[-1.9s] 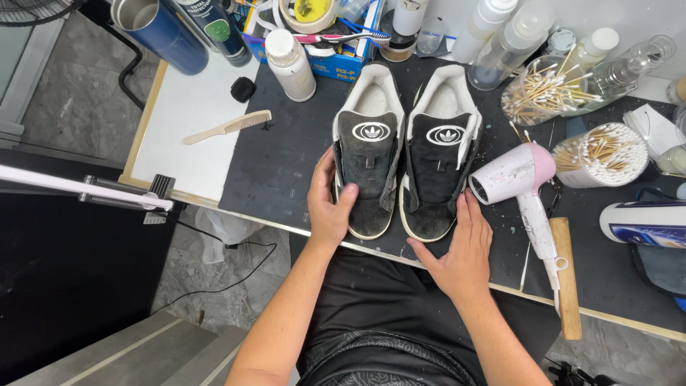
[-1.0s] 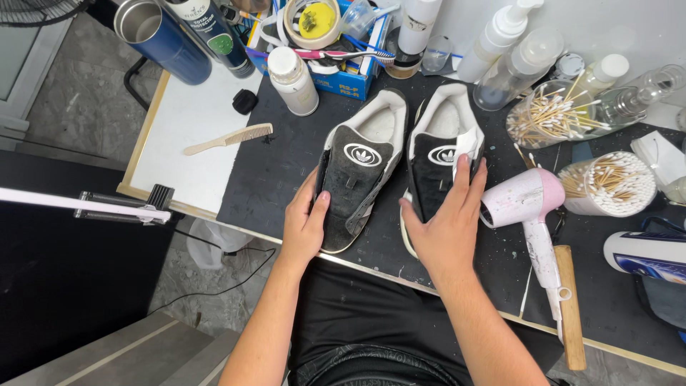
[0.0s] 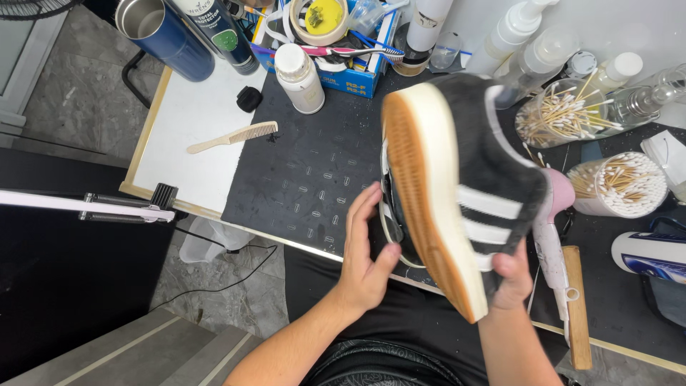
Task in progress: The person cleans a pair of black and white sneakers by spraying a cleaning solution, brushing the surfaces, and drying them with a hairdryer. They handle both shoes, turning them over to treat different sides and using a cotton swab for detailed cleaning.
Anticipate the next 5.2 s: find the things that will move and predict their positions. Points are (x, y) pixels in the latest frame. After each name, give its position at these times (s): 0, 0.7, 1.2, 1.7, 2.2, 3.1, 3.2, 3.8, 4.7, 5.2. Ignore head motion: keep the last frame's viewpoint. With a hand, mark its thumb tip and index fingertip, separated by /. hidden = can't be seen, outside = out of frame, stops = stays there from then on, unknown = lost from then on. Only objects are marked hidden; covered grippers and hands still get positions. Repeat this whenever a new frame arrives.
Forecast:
black and white sneaker without tag: (392, 214) (402, 169) stops
black and white sneaker with white tag: (461, 193) (300, 199) (305, 194) (307, 198) (303, 204) (216, 189) (211, 172) (192, 183) (201, 170) (202, 168)
left hand: (394, 246)/(374, 192) (332, 248)/(258, 202) (343, 244)/(253, 200) (330, 240)/(256, 191) (322, 240)/(258, 190) (213, 210)/(221, 176) (213, 200)/(217, 175) (173, 210)/(137, 194) (166, 155)/(142, 118) (164, 136)/(162, 127)
right hand: (493, 258)/(487, 194) (354, 231)/(358, 173) (343, 212)/(350, 159) (337, 227)/(328, 186) (332, 237)/(327, 211) (287, 232)/(293, 183) (294, 208)/(292, 169) (291, 240)/(283, 216) (251, 215)/(266, 155) (249, 214)/(265, 152)

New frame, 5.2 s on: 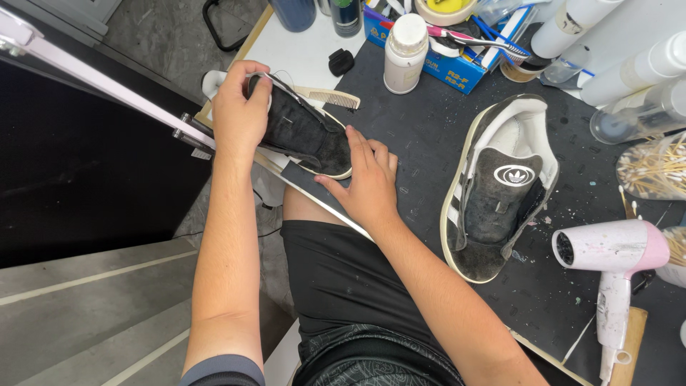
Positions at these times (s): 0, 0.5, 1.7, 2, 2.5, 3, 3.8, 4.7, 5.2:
black and white sneaker without tag: (499, 190) (499, 190) (552, 230) (571, 240) (560, 241) (584, 248) (594, 248) (575, 233) (548, 226)
black and white sneaker with white tag: (289, 124) (293, 121) (350, 132) stops
pink and white hairdryer: (614, 252) (614, 252) (614, 252) (614, 252) (647, 266) outside outside outside outside
wooden-handled brush: (631, 345) (631, 345) (631, 345) (631, 345) (631, 345) (631, 345) (631, 345) outside outside
left hand: (265, 82)/(266, 73) (223, 31)/(199, 1) (524, 239)/(520, 192) (498, 264)/(508, 206) (491, 264)/(506, 213) (510, 268)/(538, 220) (541, 271)/(554, 234) (546, 278)/(576, 274) (543, 277)/(542, 277)
right hand: (316, 183)/(352, 127) (316, 180)/(350, 124) (501, 299)/(577, 279) (558, 312)/(608, 304) (616, 318)/(658, 292) outside outside (627, 354)/(651, 341) (646, 362)/(656, 347)

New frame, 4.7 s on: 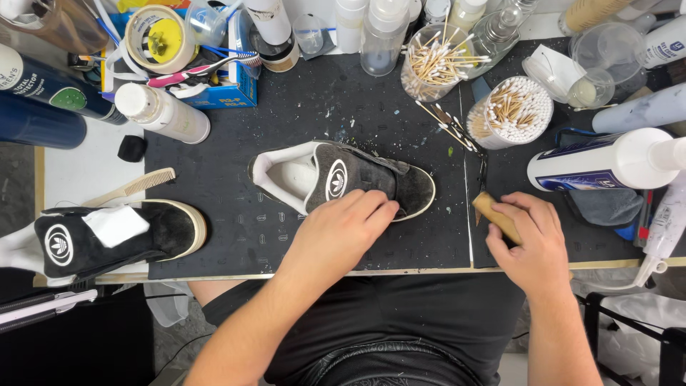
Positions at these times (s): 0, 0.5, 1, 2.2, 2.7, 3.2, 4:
wooden-handled brush: (504, 220) (545, 221) (520, 226) stops
black-handled palette knife: (481, 177) (481, 177) (482, 172) (454, 142) (453, 143) (432, 158) (401, 215)
left hand: (370, 223)/(388, 205) (386, 216)/(386, 216) (389, 214)/(385, 207) (376, 219)/(370, 232) (373, 220)/(375, 220) (388, 233)/(387, 216) (392, 197)/(397, 189)
right hand: (496, 226)/(500, 206) (519, 220)/(514, 204) (476, 184)/(487, 169) (468, 169)/(475, 153) (476, 159)/(476, 147) (458, 185)/(455, 170) (428, 245)/(427, 228)

